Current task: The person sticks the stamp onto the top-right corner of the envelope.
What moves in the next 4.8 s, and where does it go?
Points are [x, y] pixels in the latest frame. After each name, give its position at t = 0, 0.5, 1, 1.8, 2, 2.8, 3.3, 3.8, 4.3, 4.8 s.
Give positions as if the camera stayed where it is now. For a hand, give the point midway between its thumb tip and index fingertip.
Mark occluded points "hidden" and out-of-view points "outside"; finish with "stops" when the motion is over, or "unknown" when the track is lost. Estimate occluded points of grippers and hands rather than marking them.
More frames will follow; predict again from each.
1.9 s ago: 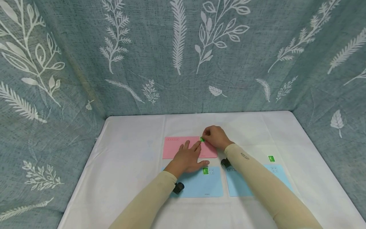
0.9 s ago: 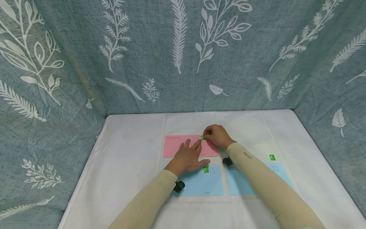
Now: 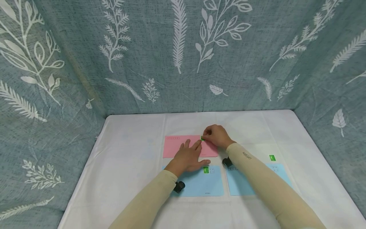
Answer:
right hand: [196, 136] [195, 136] [196, 135] [196, 135] [196, 134] [196, 136] [196, 135] [198, 135] [203, 134] [209, 136]

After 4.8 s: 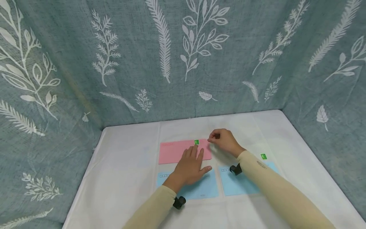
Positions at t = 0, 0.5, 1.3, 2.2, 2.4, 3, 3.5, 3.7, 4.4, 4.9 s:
left hand: [199, 157] [220, 169] unknown
right hand: [201, 139] [219, 142] [242, 144] [253, 148] [254, 150] [254, 153] [255, 150] [255, 150] [254, 154] [252, 157]

